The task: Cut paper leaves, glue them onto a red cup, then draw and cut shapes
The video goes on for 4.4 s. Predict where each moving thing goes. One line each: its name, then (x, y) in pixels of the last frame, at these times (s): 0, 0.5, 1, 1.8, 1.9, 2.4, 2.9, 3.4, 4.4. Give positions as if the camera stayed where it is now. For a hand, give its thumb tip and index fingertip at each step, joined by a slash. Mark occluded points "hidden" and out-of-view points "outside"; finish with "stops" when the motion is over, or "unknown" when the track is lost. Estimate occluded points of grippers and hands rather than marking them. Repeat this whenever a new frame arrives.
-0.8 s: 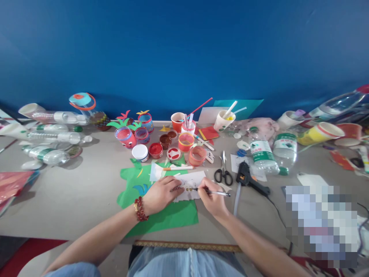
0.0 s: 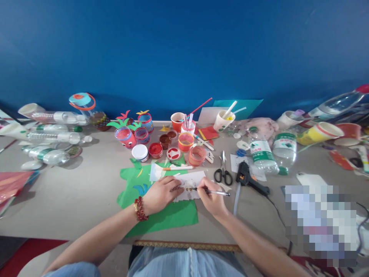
black and clear pen: (211, 192) (210, 192) (211, 192) (219, 191) (218, 190) (219, 193) (204, 198) (199, 197) (219, 204)
right hand: (201, 188)/(202, 194) (200, 188)/(201, 194) (200, 188)/(201, 194) (202, 183)/(202, 184) (203, 182)/(202, 180) (202, 187)/(201, 187) (199, 192)/(189, 183) (199, 192)/(186, 182) (203, 188)/(196, 180)

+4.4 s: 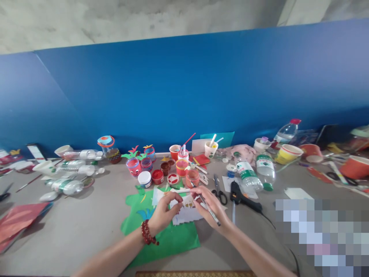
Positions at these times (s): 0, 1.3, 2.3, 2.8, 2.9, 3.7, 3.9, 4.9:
black and clear pen: (205, 204) (211, 170) (208, 171) stops
black-handled scissors: (218, 191) (218, 191) (218, 191) (217, 190) (219, 189) (193, 205) (188, 206) (192, 205)
small white paper scrap with gold marks: (187, 202) (173, 189) (174, 188) (172, 186) (172, 187) (183, 199) (190, 197) (180, 182)
left hand: (181, 203)/(181, 203) (168, 190)/(167, 194) (168, 190)/(167, 194) (167, 188)/(166, 193) (168, 188)/(166, 193) (177, 198)/(174, 202) (181, 195)/(177, 200) (173, 185)/(172, 191)
right hand: (196, 201)/(190, 193) (215, 175)/(208, 173) (226, 197)/(227, 202) (217, 194)/(224, 200) (220, 194)/(226, 200) (195, 215)/(195, 215) (188, 215)/(184, 213) (196, 212)/(188, 210)

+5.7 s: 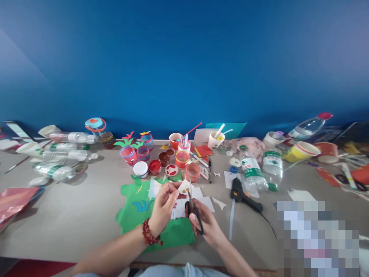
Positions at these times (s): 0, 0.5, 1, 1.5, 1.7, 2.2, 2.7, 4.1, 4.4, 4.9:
black-handled scissors: (191, 206) (191, 204) (191, 203) (191, 203) (190, 202) (193, 203) (195, 203) (201, 205) stops
right hand: (191, 213)/(190, 215) (191, 211)/(189, 214) (190, 210)/(188, 216) (191, 209)/(187, 217) (191, 209)/(187, 217) (193, 210)/(193, 218) (195, 210)/(195, 218) (200, 213)/(206, 217) stops

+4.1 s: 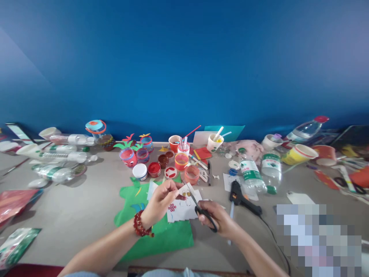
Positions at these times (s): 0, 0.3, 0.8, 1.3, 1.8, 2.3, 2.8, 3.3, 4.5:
left hand: (180, 190)/(175, 195) (178, 191)/(174, 195) (177, 191)/(173, 195) (177, 190)/(174, 194) (179, 189)/(175, 193) (180, 185)/(177, 189) (178, 186)/(175, 190) (177, 184)/(176, 189) (180, 182)/(180, 187)
right hand: (199, 216)/(205, 220) (200, 217)/(206, 219) (200, 219)/(207, 218) (200, 219)/(207, 218) (200, 218)/(206, 217) (198, 213)/(204, 216) (194, 212)/(201, 215) (194, 211)/(201, 215) (196, 208)/(201, 216)

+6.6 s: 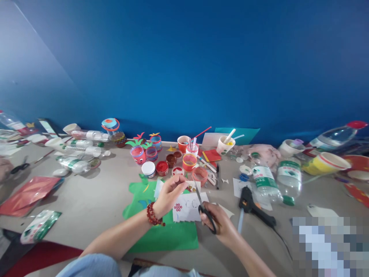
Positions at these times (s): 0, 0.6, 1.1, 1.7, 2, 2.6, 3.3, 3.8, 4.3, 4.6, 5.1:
small white paper scrap with gold marks: (191, 186) (192, 188) (191, 189) (192, 188) (192, 189) (193, 186) (197, 183) (199, 175) (199, 181) stops
left hand: (188, 182)/(187, 187) (188, 185)/(187, 189) (188, 185)/(187, 190) (188, 184)/(188, 188) (189, 188)/(188, 189) (190, 183)/(190, 185) (194, 178)/(194, 181) (196, 176)/(196, 179) (198, 187)/(194, 187) stops

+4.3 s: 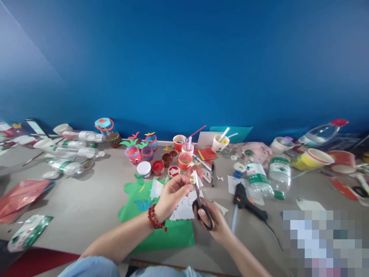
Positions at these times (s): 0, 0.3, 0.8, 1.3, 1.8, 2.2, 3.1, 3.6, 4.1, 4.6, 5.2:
black-handled scissors: (199, 201) (199, 201) (199, 202) (200, 201) (199, 202) (199, 201) (201, 205) (205, 207) stops
right hand: (199, 210)/(199, 217) (200, 211)/(198, 219) (200, 213)/(197, 218) (199, 212)/(201, 217) (202, 213)/(198, 218) (202, 213)/(198, 218) (206, 214)/(200, 221) (206, 215)/(207, 223) (205, 213)/(207, 221) (208, 214)/(207, 222) (209, 215)/(209, 223)

